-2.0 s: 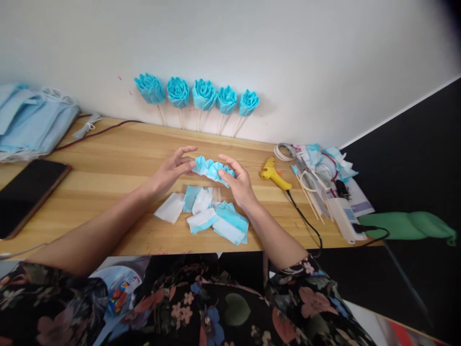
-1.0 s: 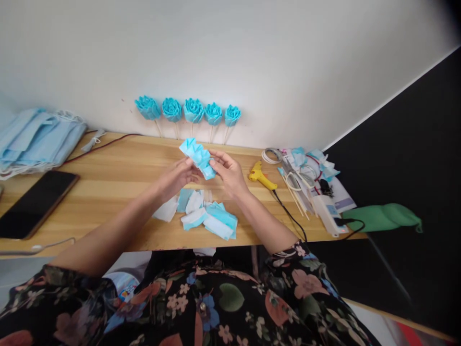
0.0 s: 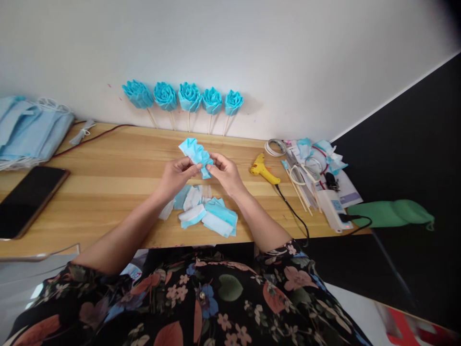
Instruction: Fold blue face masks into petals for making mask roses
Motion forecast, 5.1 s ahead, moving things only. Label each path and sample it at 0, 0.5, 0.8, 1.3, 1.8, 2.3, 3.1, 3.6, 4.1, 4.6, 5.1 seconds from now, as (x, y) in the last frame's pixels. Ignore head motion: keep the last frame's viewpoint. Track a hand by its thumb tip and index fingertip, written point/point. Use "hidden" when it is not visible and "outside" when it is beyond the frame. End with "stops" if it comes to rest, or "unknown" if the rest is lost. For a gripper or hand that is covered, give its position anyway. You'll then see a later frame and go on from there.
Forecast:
pleated blue mask petal strip: (197, 156) (197, 156) (192, 152) (193, 151) (195, 153) (208, 174) (202, 171) (204, 172) (203, 165) (199, 159) (199, 160)
left hand: (205, 165)/(198, 173) (201, 162)/(195, 170) (199, 157)/(193, 166) (202, 165)/(197, 160) (193, 154)/(194, 160) (206, 168)/(200, 181) (198, 162)/(194, 173) (204, 166)/(195, 176) (199, 158)/(195, 171) (196, 160)/(192, 169) (203, 165)/(195, 174)
right hand: (205, 165)/(203, 155) (210, 160)/(203, 153) (209, 159)/(202, 159) (207, 161)/(205, 167) (208, 160)/(208, 167) (217, 153)/(212, 161) (217, 154)/(207, 162) (209, 159)/(211, 170) stops

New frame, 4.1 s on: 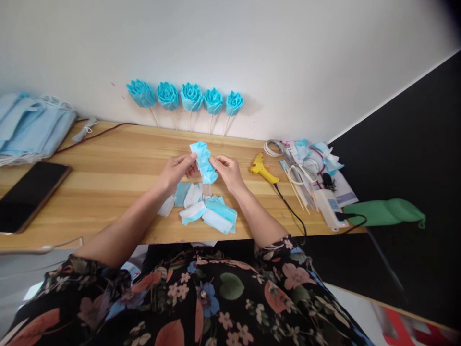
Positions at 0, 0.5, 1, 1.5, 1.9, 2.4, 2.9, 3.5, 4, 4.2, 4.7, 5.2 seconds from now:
pleated blue mask petal strip: (204, 162) (200, 156) (200, 158) (197, 153) (197, 154) (198, 153) (204, 154) (203, 157) (201, 156) (196, 151) (179, 144) (181, 151)
left hand: (200, 155)/(197, 169) (198, 157)/(194, 166) (204, 163)/(196, 171) (199, 156)/(195, 167) (202, 164)/(196, 168) (206, 166)/(199, 167) (205, 164)/(200, 169) (205, 162)/(199, 169) (200, 160)/(195, 167) (197, 157)/(194, 163) (167, 148)/(165, 153) (159, 151)/(157, 155)
right hand: (209, 158)/(209, 166) (212, 155)/(210, 167) (210, 156)/(211, 168) (208, 159)/(209, 169) (211, 156)/(209, 169) (208, 161)/(208, 169) (209, 161)/(210, 166) (206, 164)/(207, 167) (214, 155)/(210, 165) (208, 159)/(207, 163) (189, 140)/(193, 146) (201, 149)/(197, 147)

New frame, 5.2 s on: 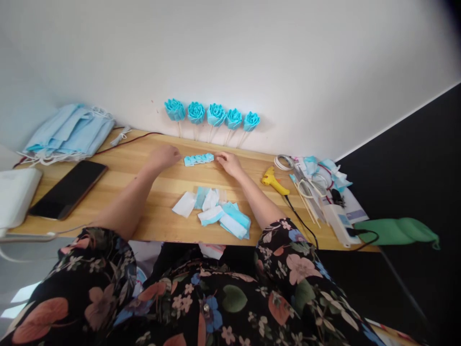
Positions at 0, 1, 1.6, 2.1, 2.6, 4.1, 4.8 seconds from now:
pleated blue mask petal strip: (199, 160) (200, 161) (198, 160) (199, 160) (190, 159) (181, 154) (182, 157)
left hand: (181, 158)/(178, 161) (184, 161)/(183, 164) (171, 157)/(172, 159) (183, 156)/(181, 160) (175, 154)/(174, 157) (162, 144)/(163, 146) (171, 148)/(169, 151)
right hand: (217, 158)/(213, 157) (214, 159)/(212, 152) (211, 160)/(208, 155) (210, 165)/(209, 154) (219, 169)/(217, 161) (222, 171)/(223, 179) (220, 173)/(221, 179)

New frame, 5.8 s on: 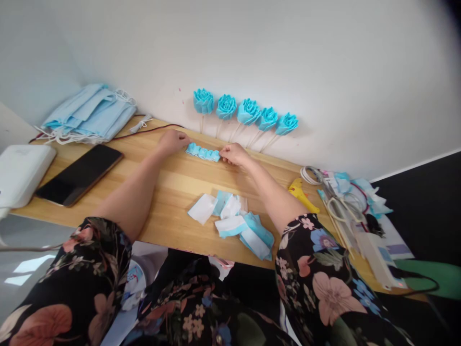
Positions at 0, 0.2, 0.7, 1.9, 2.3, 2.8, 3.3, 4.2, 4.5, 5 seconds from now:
white and blue mask piece: (202, 209) (202, 209) (202, 209) (202, 209) (202, 209) (202, 209) (202, 209) (197, 214) (230, 190) (259, 180)
square blue and white mask piece: (232, 207) (232, 207) (232, 207) (232, 207) (232, 207) (232, 207) (232, 207) (232, 207) (232, 207) (245, 204)
left hand: (190, 140)/(188, 145) (187, 139)/(189, 140) (193, 142)/(194, 141) (193, 146)/(185, 149) (188, 144)/(187, 145) (186, 133)/(185, 138) (242, 178)/(234, 180) (238, 176)/(237, 184) (238, 188)/(234, 191) (251, 197)/(258, 178)
right hand: (220, 155)/(221, 160) (225, 146)/(223, 149) (199, 143)/(193, 137) (232, 153)/(226, 148) (218, 165)/(221, 148) (226, 160)/(225, 149) (269, 171)/(264, 190) (198, 209)/(195, 209) (227, 186)/(224, 187) (268, 168)/(254, 170)

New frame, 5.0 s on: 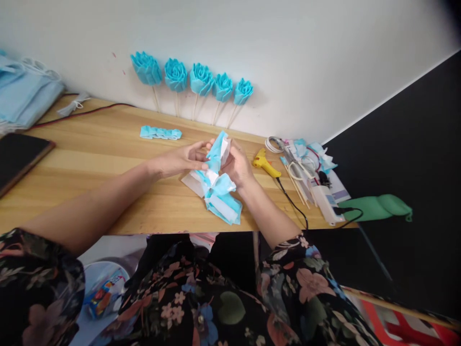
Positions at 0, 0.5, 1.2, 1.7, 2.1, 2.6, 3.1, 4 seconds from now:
white and blue mask piece: (219, 151) (240, 140) (218, 170) (224, 168) (228, 165) stops
folded pale blue mask piece: (193, 183) (193, 183) (193, 183) (193, 183) (193, 183) (193, 183) (198, 177) (204, 155)
square blue and white mask piece: (209, 177) (205, 171) (202, 167) (189, 163) (179, 209) (179, 209) (185, 178) (199, 160)
left hand: (211, 167)/(219, 150) (207, 169)/(216, 146) (203, 165)/(213, 148) (196, 158)/(206, 150) (203, 175)/(216, 171) (203, 154)/(208, 154) (204, 139)/(211, 156) (207, 144)/(200, 151)
right hand: (225, 137)/(215, 141) (240, 130)/(235, 136) (211, 178)/(204, 157) (221, 166)/(215, 152) (233, 146)/(229, 141) (192, 182)/(195, 186) (196, 167)/(201, 170) (213, 155)/(212, 159)

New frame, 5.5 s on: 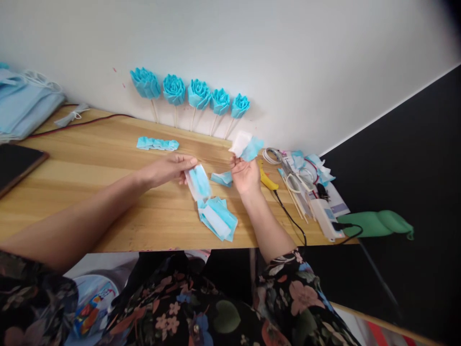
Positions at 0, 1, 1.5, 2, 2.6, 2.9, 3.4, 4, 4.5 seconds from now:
folded pale blue mask piece: (198, 182) (181, 202) stops
square blue and white mask piece: (246, 146) (198, 165) (212, 164) (208, 168) (208, 164) (209, 163) (205, 169) (198, 160) (201, 158)
left hand: (202, 161)/(195, 174) (203, 167)/(203, 143) (203, 165)/(204, 148) (214, 178)/(209, 176) (207, 167)/(201, 169) (207, 166)/(197, 164) (194, 143)/(200, 145) (204, 161)/(200, 141) (197, 149)/(195, 134)
right hand: (250, 148)/(241, 154) (210, 165)/(211, 152) (220, 157)/(219, 163) (215, 162)/(214, 165) (219, 159)/(217, 163) (219, 160)/(217, 164) (216, 161)/(214, 167) (212, 162)/(210, 175) (210, 162)/(210, 171)

